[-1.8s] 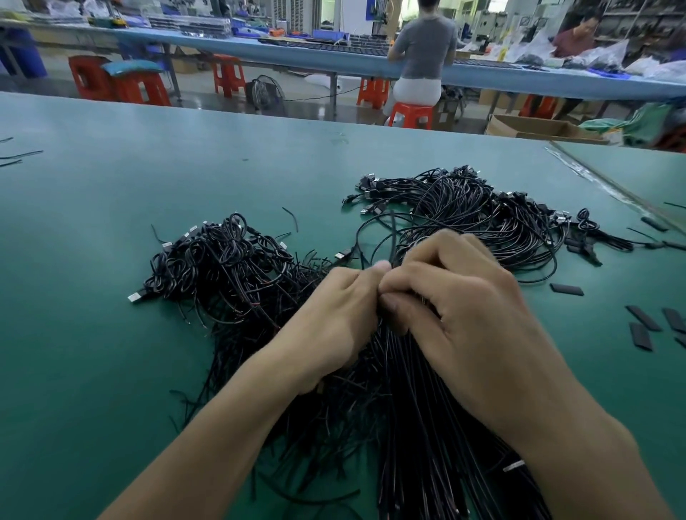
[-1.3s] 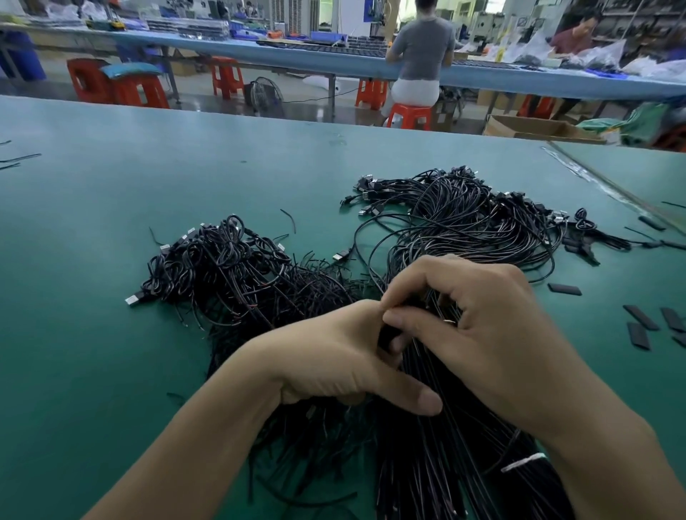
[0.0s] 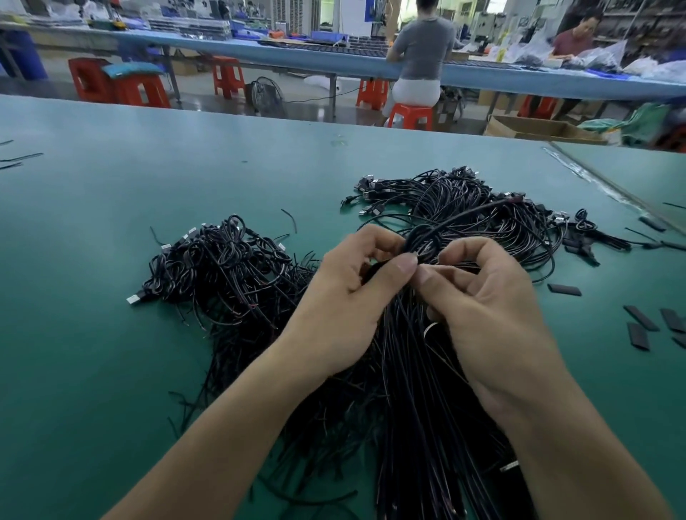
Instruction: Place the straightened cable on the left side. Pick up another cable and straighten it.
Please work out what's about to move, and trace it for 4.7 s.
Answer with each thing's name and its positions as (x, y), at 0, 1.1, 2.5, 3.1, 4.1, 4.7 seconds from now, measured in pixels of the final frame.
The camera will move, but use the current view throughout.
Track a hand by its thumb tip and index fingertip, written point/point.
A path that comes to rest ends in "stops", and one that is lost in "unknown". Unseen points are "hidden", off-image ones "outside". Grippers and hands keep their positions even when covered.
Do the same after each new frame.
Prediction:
black USB cable: (402, 257) (405, 303) (399, 256) (416, 263) (411, 270) (419, 263)
left hand: (413, 257)/(414, 261) (404, 295)/(427, 275) (415, 276)/(382, 220) (414, 309)/(440, 308) (430, 289)/(438, 237) (415, 295)/(429, 311)
right hand: (409, 267)/(437, 258) (410, 283)/(454, 285) (402, 272)/(452, 281) (428, 264)/(473, 273) (420, 281)/(458, 287) (429, 262)/(478, 281)

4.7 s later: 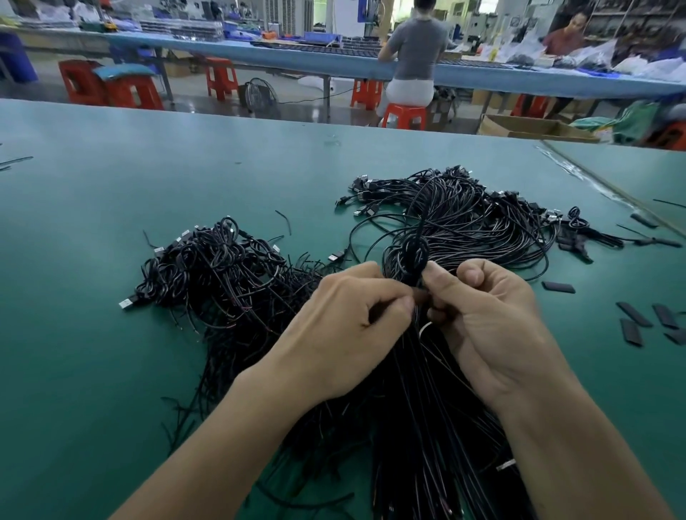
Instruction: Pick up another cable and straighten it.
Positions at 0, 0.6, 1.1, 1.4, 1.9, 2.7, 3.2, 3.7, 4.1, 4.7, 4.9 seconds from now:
black USB cable: (413, 263) (371, 283) (400, 258) (404, 267) (241, 219) hidden hidden hidden hidden hidden hidden
black USB cable: hidden hidden hidden hidden hidden hidden hidden (306, 395) (338, 282) (415, 298) (414, 273)
left hand: (409, 296)/(423, 311) (360, 226)/(408, 321) (403, 281)/(410, 230) (403, 306)/(409, 252) (263, 232)/(249, 220) (291, 235)/(294, 226) (331, 261)/(338, 256) (380, 276)/(396, 273) (265, 176)/(348, 269) (450, 282)/(388, 316) (430, 302)/(393, 272)
right hand: (423, 262)/(472, 280) (383, 283)/(420, 285) (404, 277)/(438, 282) (398, 287)/(424, 291) (422, 296)/(416, 295) (401, 322)/(400, 307) (382, 323)/(380, 311) (297, 406)/(294, 380) (405, 296)/(390, 290) (350, 346)/(372, 352) (394, 308)/(375, 322)

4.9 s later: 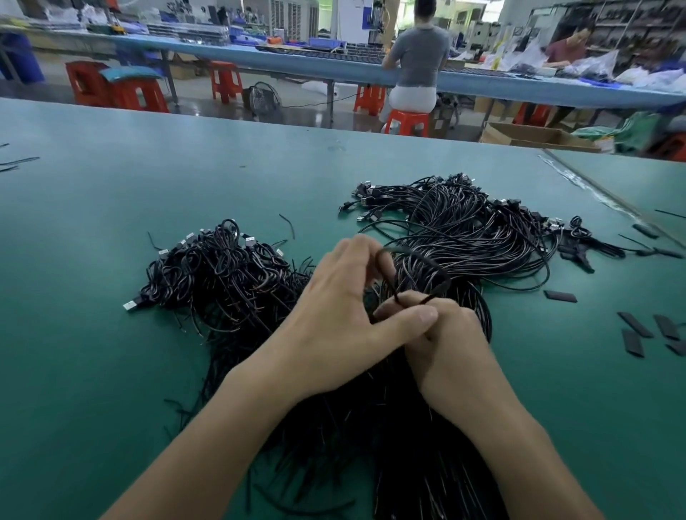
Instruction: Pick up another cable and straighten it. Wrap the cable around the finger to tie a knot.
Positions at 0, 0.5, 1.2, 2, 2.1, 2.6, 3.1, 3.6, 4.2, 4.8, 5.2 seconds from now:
black USB cable: (418, 281) (477, 230) (441, 280) (359, 274) (370, 288) (407, 296) (347, 309) (371, 312) (353, 284) (362, 294) (356, 282)
left hand: (435, 311)/(398, 280) (369, 305)/(384, 305) (358, 237)/(295, 246) (375, 265)/(365, 306) (403, 271)/(385, 324) (408, 277)/(399, 340) (348, 230)/(388, 239) (407, 261)/(439, 351) (344, 214)/(388, 219) (394, 250)/(408, 304) (355, 226)/(379, 238)
right hand: (398, 315)/(379, 329) (359, 294)/(337, 327) (445, 268)/(439, 279) (428, 281)/(462, 215) (409, 272)/(393, 238) (400, 277)/(397, 296) (367, 316)/(378, 342) (412, 282)/(407, 289) (390, 293)/(380, 302) (414, 264)/(421, 292) (378, 308)/(377, 323)

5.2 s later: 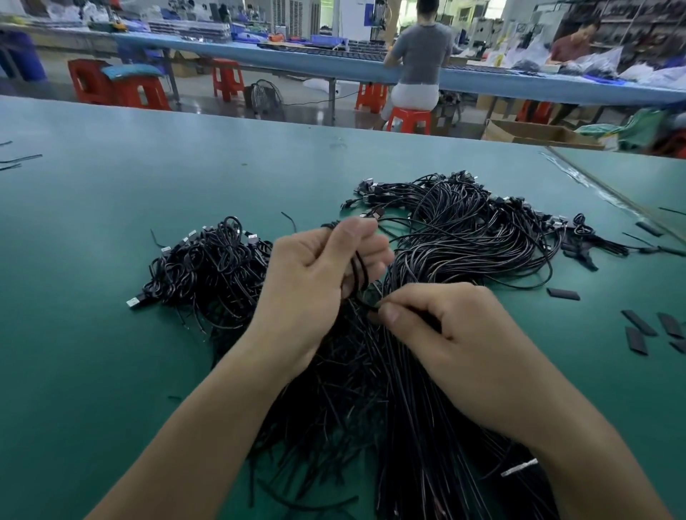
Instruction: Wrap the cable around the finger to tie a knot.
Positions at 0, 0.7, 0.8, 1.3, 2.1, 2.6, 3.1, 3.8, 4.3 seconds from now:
black USB cable: (359, 279) (374, 307) (373, 313) (399, 311) (324, 261) (336, 258) (391, 290) (377, 312) (388, 335)
black twist tie: hidden hidden hidden hidden hidden (371, 348) (379, 236) (382, 276) (384, 306)
left hand: (358, 222)/(382, 234) (407, 263)/(372, 319) (403, 267)/(372, 321) (441, 304)/(432, 318) (308, 220)/(310, 269) (330, 224)/(337, 278) (387, 241)/(406, 315) (378, 248)/(371, 314) (423, 398)/(402, 363)
right hand: (381, 304)/(379, 320) (405, 297)/(402, 290) (404, 295)/(398, 287) (411, 276)/(411, 279) (353, 351)/(355, 337) (369, 340)/(368, 339) (431, 249)/(422, 265) (378, 293)/(378, 302) (386, 324)/(379, 294)

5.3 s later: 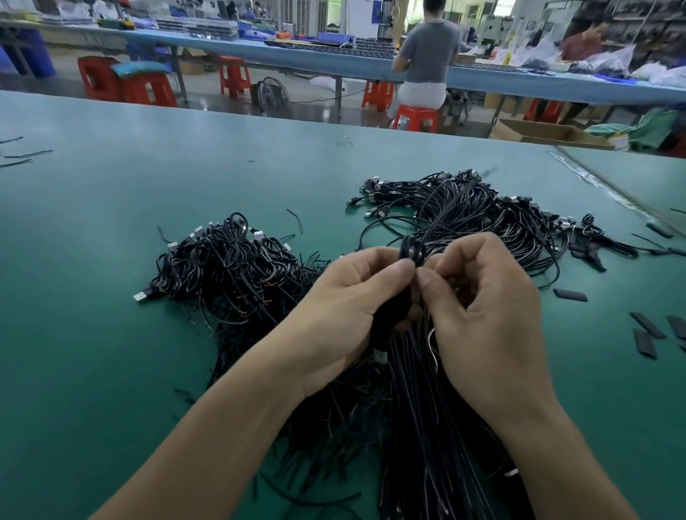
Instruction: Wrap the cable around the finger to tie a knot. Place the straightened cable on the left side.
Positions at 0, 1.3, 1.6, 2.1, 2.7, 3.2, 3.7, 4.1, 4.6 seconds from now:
black USB cable: (399, 295) (386, 289) (405, 285) (425, 275) (410, 267) (389, 280) (434, 345) (411, 276) (344, 272)
left hand: (414, 268)/(427, 277) (380, 254)/(397, 275) (399, 240)/(418, 268) (404, 323)/(408, 292) (400, 273)/(411, 279) (403, 278)/(389, 224) (421, 334)/(444, 323) (424, 306)/(399, 267) (361, 248)/(356, 255)
right hand: (414, 269)/(432, 274) (396, 287)/(440, 293) (410, 285)/(452, 292) (422, 278)/(476, 287) (416, 269)/(470, 285) (392, 292)/(442, 304) (428, 299)/(474, 297) (422, 276)/(473, 295) (422, 270)/(431, 275)

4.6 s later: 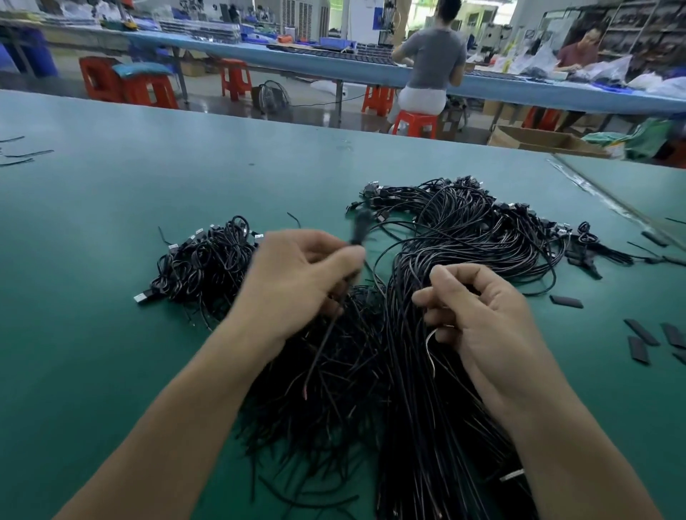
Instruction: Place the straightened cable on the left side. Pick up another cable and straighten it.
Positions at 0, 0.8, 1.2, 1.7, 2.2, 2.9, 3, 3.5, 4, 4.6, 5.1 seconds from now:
black USB cable: (345, 277) (281, 274) (250, 273) stops
black USB cable: hidden (393, 327) (340, 332) (379, 305) (416, 376) (426, 377) (432, 360) (395, 333) (387, 234) (412, 288) (400, 299)
left hand: (362, 253)/(356, 260) (290, 234)/(294, 220) (424, 318)/(446, 264) (429, 237)/(347, 279) (422, 379)/(416, 329) (404, 372)/(427, 372) (386, 354)/(416, 346) (390, 277)/(390, 232) (326, 215)/(346, 267) (421, 299)/(410, 341) (450, 303)/(447, 382)
right hand: (421, 276)/(430, 280) (382, 309)/(393, 324) (320, 459)/(320, 456) (420, 303)/(395, 308) (376, 310)/(368, 346) (391, 327)/(379, 324) (402, 318)/(388, 310) (387, 362)/(390, 389) (466, 275)/(445, 279) (433, 275)/(418, 291) (431, 273)/(409, 282)

